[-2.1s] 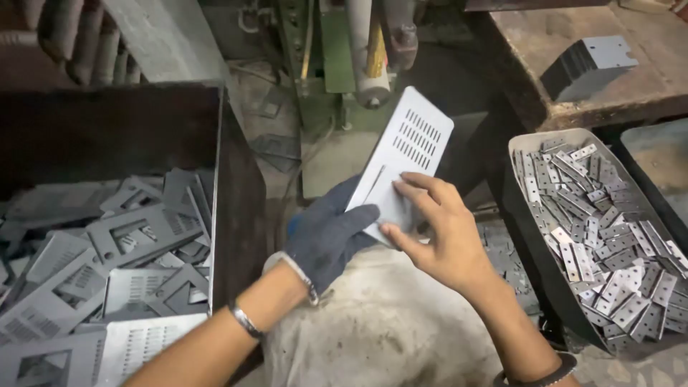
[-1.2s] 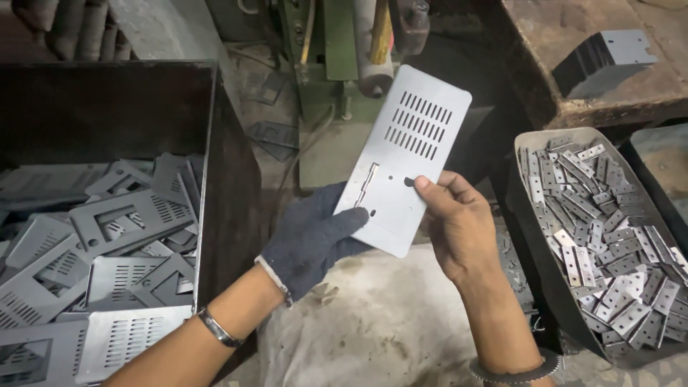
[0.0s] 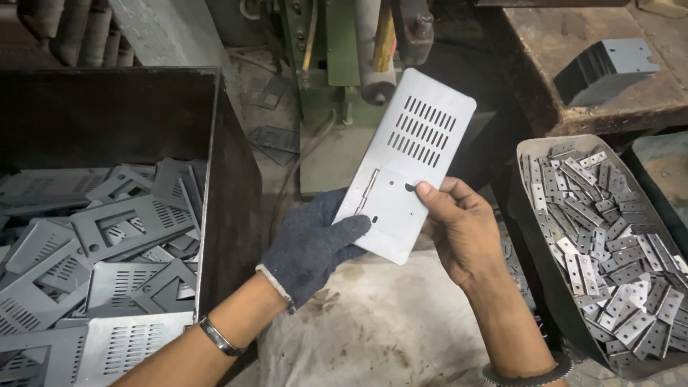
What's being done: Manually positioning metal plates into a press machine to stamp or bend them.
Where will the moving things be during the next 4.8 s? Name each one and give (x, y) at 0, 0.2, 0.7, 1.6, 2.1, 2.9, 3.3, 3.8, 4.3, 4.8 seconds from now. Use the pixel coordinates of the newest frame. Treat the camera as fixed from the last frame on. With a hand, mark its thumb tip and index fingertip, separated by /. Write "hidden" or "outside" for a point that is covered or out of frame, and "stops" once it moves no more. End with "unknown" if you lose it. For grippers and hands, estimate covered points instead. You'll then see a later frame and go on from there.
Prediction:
vented grey metal panel: (405, 166) (404, 166) (466, 142) (434, 52) (440, 45) (438, 37) (439, 49) (577, 108) hidden hidden
small notched metal door plate: (391, 205) (391, 205) (452, 186) (443, 53) (447, 45) (445, 34) (448, 46) (566, 132) hidden hidden
left hand: (362, 219)/(372, 196) (362, 221)/(370, 198) (417, 202)/(426, 175) (413, 68)/(408, 57) (422, 98)/(381, 26) (409, 81)/(380, 27) (376, 80)/(355, 35) (180, 171)/(158, 170) (170, 185)/(161, 191) (192, 199)/(185, 202)
right hand: (426, 187)/(423, 184) (426, 186)/(424, 186) (492, 166)/(488, 162) (477, 8)/(454, 13) (482, 9)/(450, 5) outside outside (647, 128)/(624, 118) (585, 239)/(596, 226) (552, 253)/(565, 246)

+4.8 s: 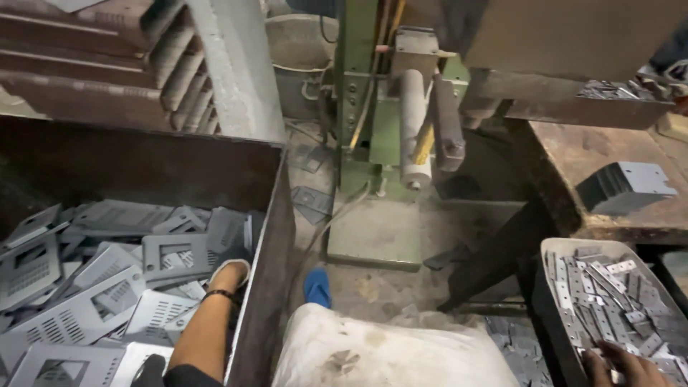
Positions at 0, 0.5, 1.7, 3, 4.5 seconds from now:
vented grey metal panel: hidden (184, 171) (413, 200) (406, 190) (387, 178)
small steel hinge: hidden hidden hidden (421, 224) (420, 195)
left hand: (239, 242)/(232, 243) (165, 181)/(161, 187) (383, 200)/(386, 187) (396, 220)/(389, 189) (377, 203)/(379, 192)

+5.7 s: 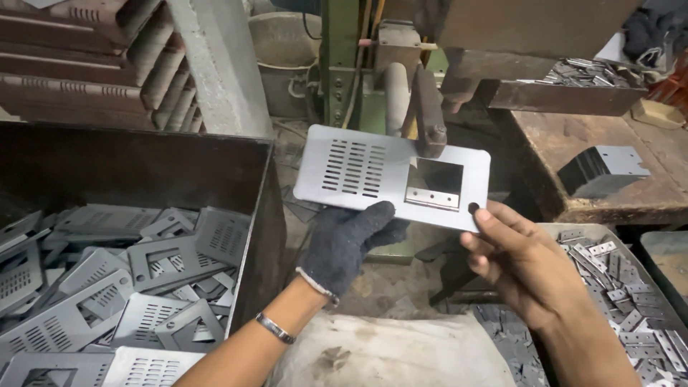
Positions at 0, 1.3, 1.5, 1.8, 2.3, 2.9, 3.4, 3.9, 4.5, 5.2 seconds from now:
vented grey metal panel: (391, 177) (392, 109) (393, 109) (392, 108) (396, 111) (408, 114) (387, 104) (378, 108) (329, 131) (354, 166)
small steel hinge: (432, 199) (442, 123) (443, 123) (442, 123) hidden hidden (433, 116) (413, 119) (329, 184) (336, 204)
small notched metal door plate: (621, 161) (621, 161) (621, 161) (621, 161) (621, 161) (621, 161) (621, 161) (621, 161) (621, 161) (591, 143)
left hand: (384, 207)/(389, 193) (396, 129)/(390, 121) (396, 128)/(390, 120) (396, 127)/(389, 119) (368, 127)/(367, 120) (358, 131)/(360, 123) (348, 129)/(348, 117) (338, 126)/(343, 112) (283, 114)/(288, 101) (321, 137)/(332, 130)
right hand: (483, 214)/(469, 207) (499, 131)/(503, 141) (501, 130)/(503, 141) (500, 129)/(502, 140) (505, 135)/(502, 143) (521, 139)/(521, 149) (500, 135)/(497, 143) (576, 164)/(578, 162) (604, 193)/(658, 191) (588, 179)/(637, 164)

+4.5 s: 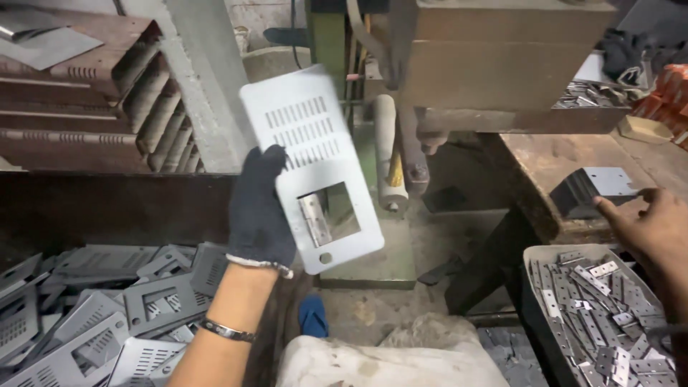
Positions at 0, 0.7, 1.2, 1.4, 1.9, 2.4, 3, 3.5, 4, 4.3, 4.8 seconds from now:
vented grey metal panel: (312, 169) (340, 199) (371, 265) (372, 266) (405, 275) (459, 239) (460, 245) (464, 244) (494, 222) (435, 190) (441, 175)
small steel hinge: (315, 219) (325, 237) (349, 284) (349, 280) (378, 292) (424, 249) (425, 250) (429, 251) (456, 232) (408, 190) (413, 171)
small notched metal door plate: (611, 181) (564, 164) (370, 290) (368, 290) (399, 303) (447, 269) (450, 272) (455, 273) (498, 263) (445, 207) (445, 179)
left hand: (266, 157)/(271, 144) (306, 173)/(317, 166) (360, 227)/(380, 226) (364, 228)/(386, 225) (389, 238)/(412, 243) (421, 269)/(428, 262) (421, 270)/(430, 264) (425, 271)/(431, 267) (459, 268)/(464, 259) (418, 220)/(427, 208) (424, 194)/(419, 185)
right hand: (593, 207)/(646, 202) (571, 197)/(615, 180) (387, 324)/(401, 269) (385, 326)/(398, 265) (427, 283)/(430, 277) (473, 259)/(478, 254) (474, 262)/(479, 257) (478, 263)/(484, 258) (519, 237)/(516, 211) (468, 178)/(462, 163) (468, 154)/(459, 145)

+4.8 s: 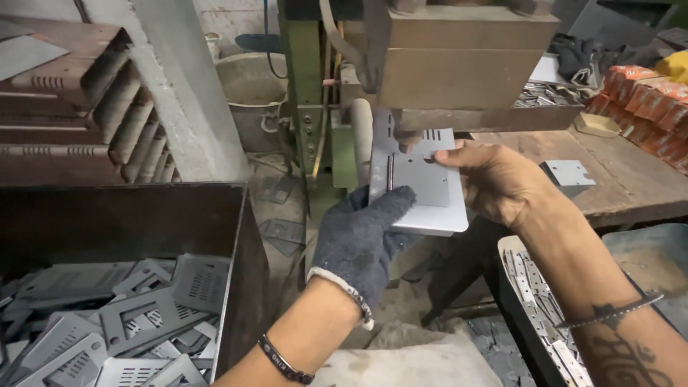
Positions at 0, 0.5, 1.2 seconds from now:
left hand: (402, 194)/(397, 186) (413, 219)/(400, 195) (404, 217)/(379, 174)
right hand: (442, 154)/(433, 146) (440, 161)/(431, 153) (441, 136)/(436, 135)

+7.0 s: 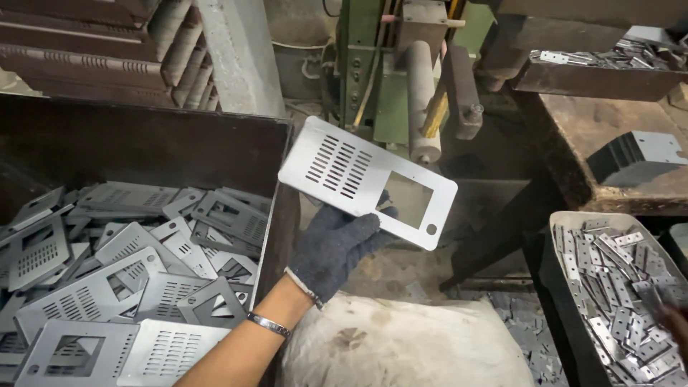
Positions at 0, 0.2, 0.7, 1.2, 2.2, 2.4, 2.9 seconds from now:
vented grey metal panel: (368, 183) (379, 187) (392, 196) (365, 181) (375, 188) (377, 188) (377, 180)
small steel hinge: (648, 293) (534, 242) (417, 234) (394, 210) (406, 216) (406, 216) (413, 210)
left hand: (372, 220)/(377, 193) (382, 230)/(384, 198) (389, 241)/(394, 219) (366, 216)/(368, 188) (362, 214)/(369, 205) (360, 213)/(371, 204) (363, 211)/(373, 198)
right hand: (651, 315)/(653, 316) (551, 260)/(549, 250) (425, 249)/(431, 245) (436, 233)/(437, 222) (441, 248)/(436, 241) (442, 247)/(436, 242) (452, 245)/(448, 239)

